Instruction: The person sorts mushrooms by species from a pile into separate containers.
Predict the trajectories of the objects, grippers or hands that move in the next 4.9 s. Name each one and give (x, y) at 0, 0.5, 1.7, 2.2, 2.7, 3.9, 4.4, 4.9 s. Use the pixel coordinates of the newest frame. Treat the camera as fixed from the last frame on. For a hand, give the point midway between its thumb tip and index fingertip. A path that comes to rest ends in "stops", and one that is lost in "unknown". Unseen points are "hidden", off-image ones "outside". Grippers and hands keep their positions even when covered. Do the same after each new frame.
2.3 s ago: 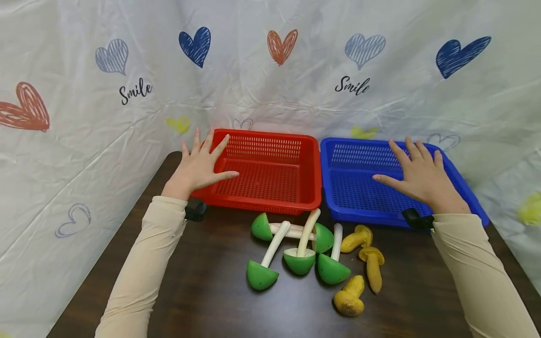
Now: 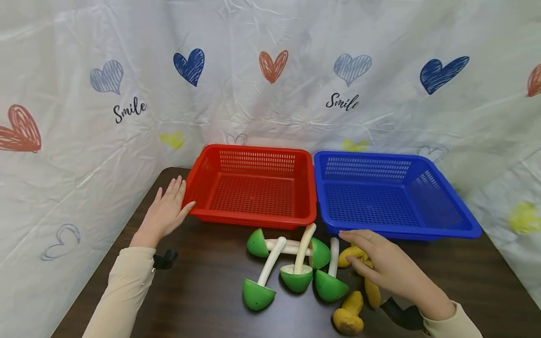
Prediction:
green-capped mushroom with white stem: (331, 282) (331, 282) (332, 278) (326, 271) (305, 246) (289, 201) (282, 195) (280, 200)
right hand: (351, 248) (340, 280) (342, 288) (338, 283) (322, 255) (302, 207) (294, 201) (289, 203)

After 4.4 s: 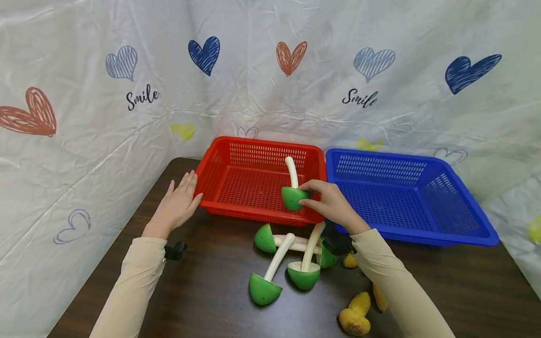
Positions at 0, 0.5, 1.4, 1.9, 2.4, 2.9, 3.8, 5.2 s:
right hand: (305, 198) (300, 201) (303, 198) (307, 206) (303, 229) (292, 256) (276, 287) (272, 292)

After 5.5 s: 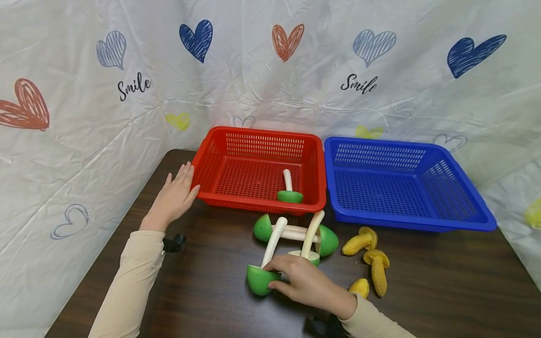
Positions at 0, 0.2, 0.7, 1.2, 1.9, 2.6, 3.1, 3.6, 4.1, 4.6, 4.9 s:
green-capped mushroom with white stem: (264, 272) (266, 269) (275, 253) (279, 239) (276, 225) (277, 202) (274, 188) (272, 180) (270, 184) stops
right hand: (273, 281) (277, 278) (289, 261) (294, 247) (291, 233) (290, 210) (287, 196) (282, 187) stops

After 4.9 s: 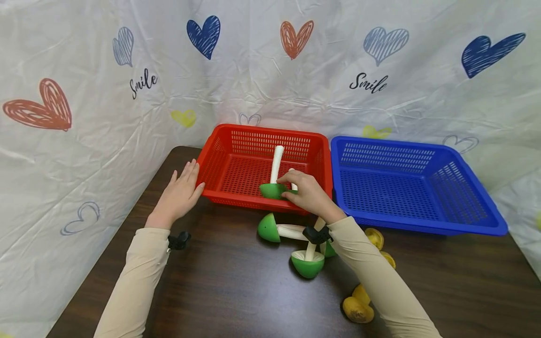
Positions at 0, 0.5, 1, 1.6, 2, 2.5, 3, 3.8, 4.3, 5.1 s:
green-capped mushroom with cream stem: (309, 257) (309, 257) (309, 257) (309, 257) (309, 257) (309, 257) (307, 258) (307, 257) (304, 260) (300, 264)
right hand: (286, 190) (289, 191) (295, 200) (305, 217) (315, 237) (318, 255) (315, 266) (310, 269) (310, 271) (309, 275)

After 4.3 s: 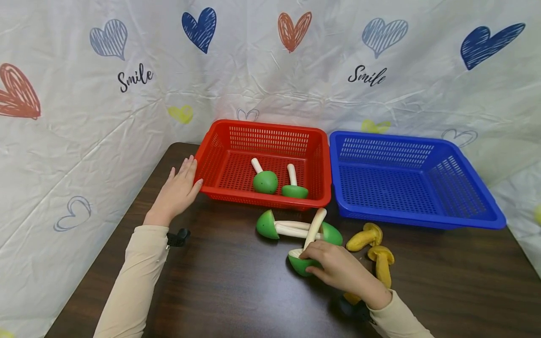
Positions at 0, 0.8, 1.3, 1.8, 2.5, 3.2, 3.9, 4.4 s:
green-capped mushroom with cream stem: (304, 255) (300, 260) (299, 259) (299, 258) (296, 249) (294, 219) (291, 194) (290, 184)
right hand: (311, 267) (309, 270) (312, 269) (312, 269) (312, 259) (310, 230) (308, 204) (304, 191)

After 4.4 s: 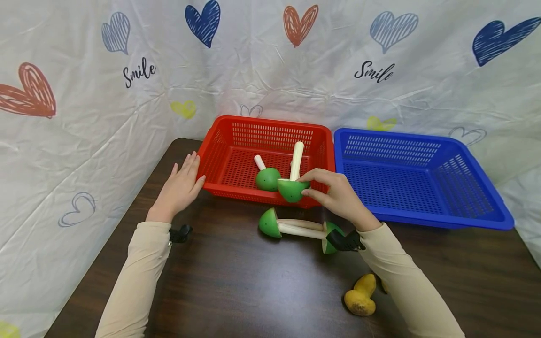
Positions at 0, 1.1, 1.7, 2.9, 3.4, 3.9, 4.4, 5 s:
green-capped mushroom with cream stem: (293, 182) (284, 175) stops
right hand: (308, 189) (297, 178) (294, 179) (302, 172) (311, 183) (328, 205) (340, 221) (341, 234)

